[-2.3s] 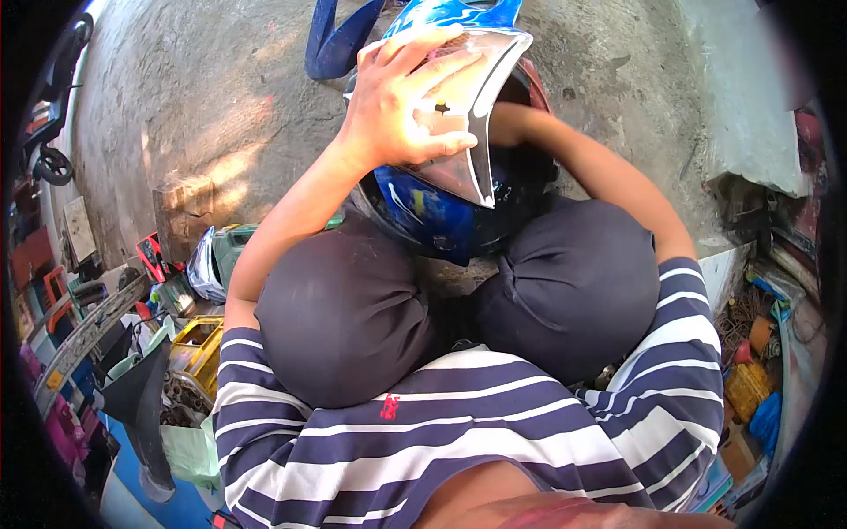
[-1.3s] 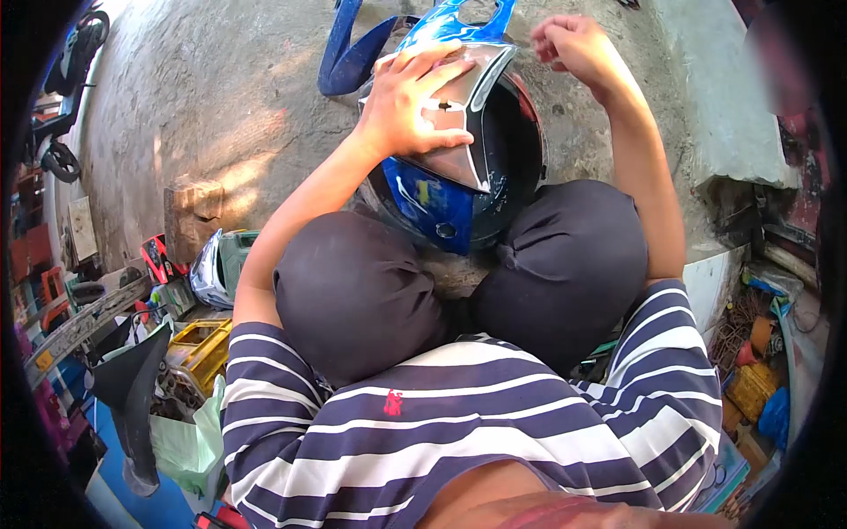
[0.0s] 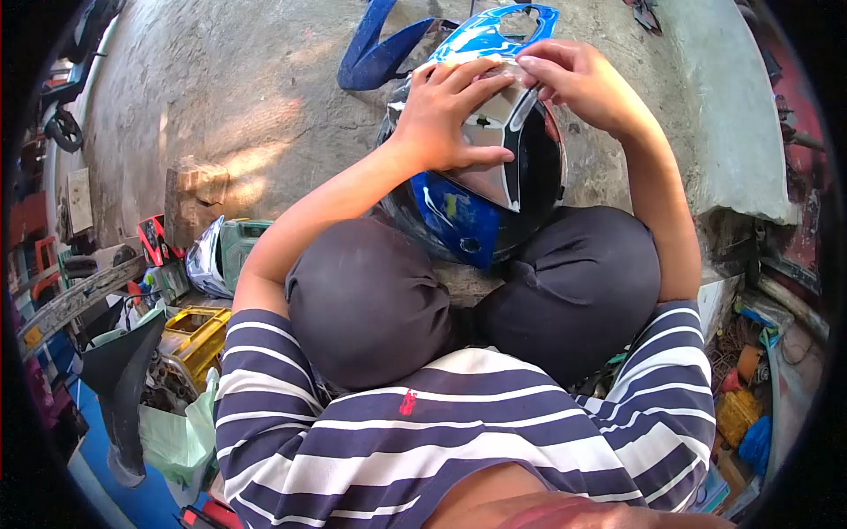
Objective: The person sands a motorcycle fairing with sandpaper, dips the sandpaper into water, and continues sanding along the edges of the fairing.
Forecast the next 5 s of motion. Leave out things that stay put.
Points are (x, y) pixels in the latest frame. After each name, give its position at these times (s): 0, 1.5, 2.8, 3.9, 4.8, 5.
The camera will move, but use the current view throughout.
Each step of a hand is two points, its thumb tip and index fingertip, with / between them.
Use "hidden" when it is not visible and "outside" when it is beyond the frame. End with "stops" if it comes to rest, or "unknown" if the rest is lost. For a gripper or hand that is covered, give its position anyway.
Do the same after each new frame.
blue and silver motorcycle fairing: (474, 139) (498, 129) stops
piece of sandpaper: (525, 75) (569, 82) hidden (534, 86) (544, 86) (549, 86)
left hand: (506, 156)/(511, 77) (542, 156)/(536, 93) (520, 150)/(512, 79) (527, 134)/(526, 71) (518, 144)/(522, 69) (518, 145)/(521, 69)
right hand: (525, 61)/(517, 67) (566, 77)/(555, 92) (573, 89)/(570, 90) (558, 96)/(549, 79) (563, 101)/(556, 83) (563, 106)/(555, 84)

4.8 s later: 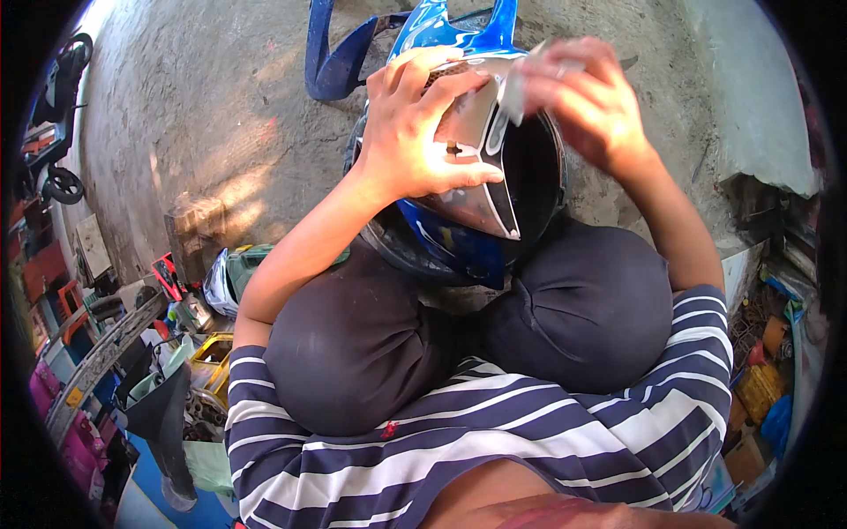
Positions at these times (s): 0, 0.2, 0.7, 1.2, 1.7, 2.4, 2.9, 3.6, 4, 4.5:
blue and silver motorcycle fairing: (457, 152) (459, 152) (464, 157) (454, 190) (467, 247) (465, 284) (450, 290) (447, 202) (446, 175) (442, 185)
piece of sandpaper: (516, 93) (522, 91) (505, 123) (615, 186) (616, 183) (606, 227) (611, 224) (599, 19) (541, 74) (539, 87)
black water basin: (470, 192) (470, 192) (470, 192) (470, 192) (470, 192) (470, 192) (470, 192) (470, 192) (462, 166) (462, 179)
left hand: (492, 169)/(482, 75) (492, 170)/(481, 74) (491, 173)/(483, 78) (467, 177)/(462, 64) (524, 228)/(444, 154) (518, 343)/(504, 318) (528, 348)/(510, 319) (475, 292)/(446, 265) (410, 236)/(381, 235) (414, 258)/(389, 244)
right hand: (543, 108)/(530, 87) (545, 114)/(530, 89) (535, 134)/(523, 123) (626, 220)/(623, 187) (625, 214)/(626, 172) (604, 263)/(601, 204) (596, 250)/(604, 194) (583, 17)/outside (534, 95)/(538, 60) (530, 106)/(525, 70)

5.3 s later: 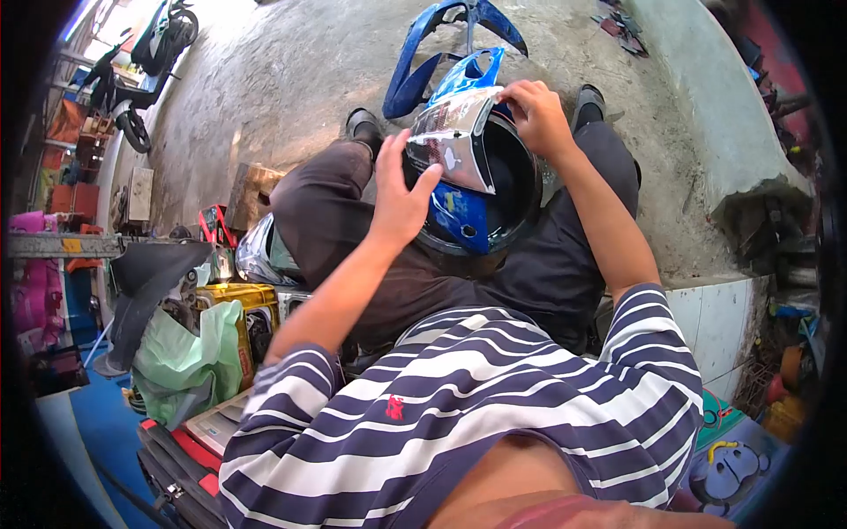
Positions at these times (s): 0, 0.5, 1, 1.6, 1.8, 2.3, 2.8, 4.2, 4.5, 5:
piece of sandpaper: (503, 98) (477, 115) (489, 106) (475, 120) (492, 104) (483, 115) (484, 118) (493, 109) (482, 111) (476, 123)
left hand: (436, 171)/(404, 133) (464, 118)/(459, 87) (465, 120)/(470, 96) (464, 117)/(470, 98) (463, 118)/(469, 100) (464, 122)/(472, 97) stops
right hand: (508, 106)/(500, 99) (499, 116)/(486, 111) (505, 114)/(493, 106) (493, 127)/(481, 122) (506, 111)/(494, 102) (501, 118)/(490, 112) (500, 122)/(490, 117) (505, 113)/(496, 107) (499, 120)/(489, 111) (494, 135)/(482, 127)

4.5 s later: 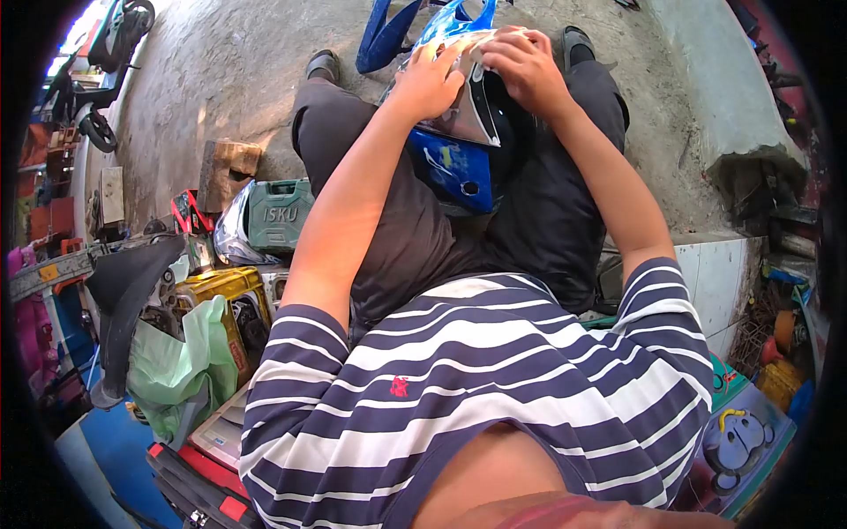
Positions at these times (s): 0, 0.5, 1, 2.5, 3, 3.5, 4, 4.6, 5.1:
piece of sandpaper: (479, 56) (474, 69) (482, 68) (469, 92) (469, 91) (475, 87) (480, 74) (468, 92) (466, 96)
left hand: (457, 76)/(462, 44) (453, 73)/(464, 42) (457, 77)/(458, 46) (446, 133)/(456, 54) (458, 128)/(449, 56) (467, 132)/(447, 54) unknown
right hand: (499, 66)/(488, 56) (495, 82)/(481, 73) (499, 79)/(486, 72) (491, 99)/(472, 90) (491, 100)/(473, 92) (493, 95)/(477, 87) (496, 91)/(478, 78) (486, 100)/(469, 92) (487, 104)/(468, 100)

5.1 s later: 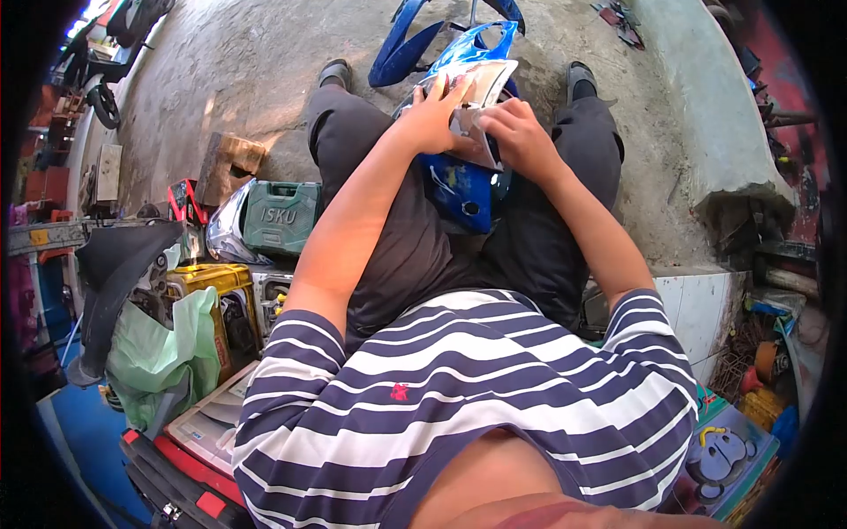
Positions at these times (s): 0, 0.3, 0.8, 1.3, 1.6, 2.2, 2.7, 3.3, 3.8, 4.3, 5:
piece of sandpaper: (479, 120) (491, 108) (487, 108) (487, 109) (494, 102) (491, 104) (496, 98) (486, 111) stops
right hand: (497, 130)/(481, 124) (499, 122)/(492, 111) (492, 120)/(485, 112) (498, 114)/(493, 107) (500, 114)/(496, 103) (498, 114)/(492, 105) (502, 110)/(497, 99) (496, 119)/(486, 111) stops

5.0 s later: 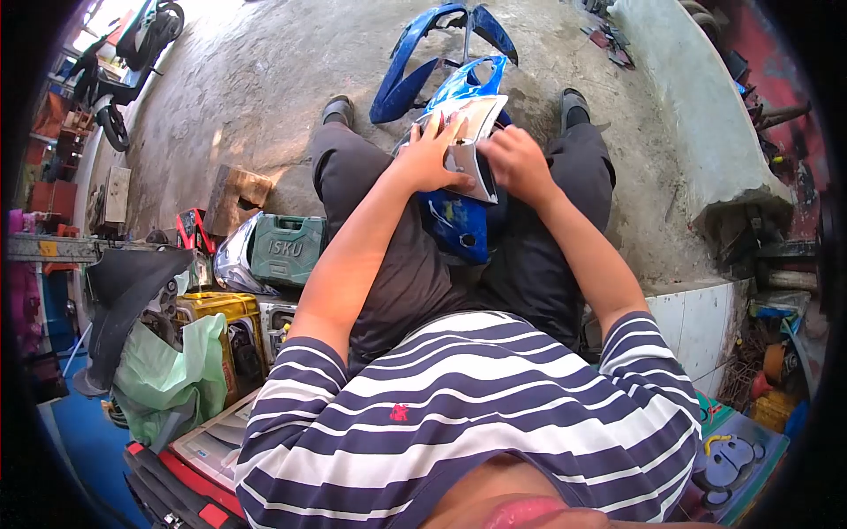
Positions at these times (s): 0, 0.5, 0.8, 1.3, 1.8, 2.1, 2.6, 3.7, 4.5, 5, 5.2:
piece of sandpaper: (480, 145) (493, 132) (480, 146) (488, 136) (485, 136) (481, 141) (491, 131) (480, 142) (486, 131) (484, 135) (477, 140)
right hand: (489, 155)/(481, 147) (495, 148)/(488, 134) (487, 159)/(479, 148) (494, 150)/(487, 138) (494, 148)/(487, 136) (490, 151)/(483, 141) (495, 148)/(490, 133) (489, 151)/(481, 143) (496, 136)/(490, 127) (491, 142)/(485, 134) (486, 147)/(479, 140)

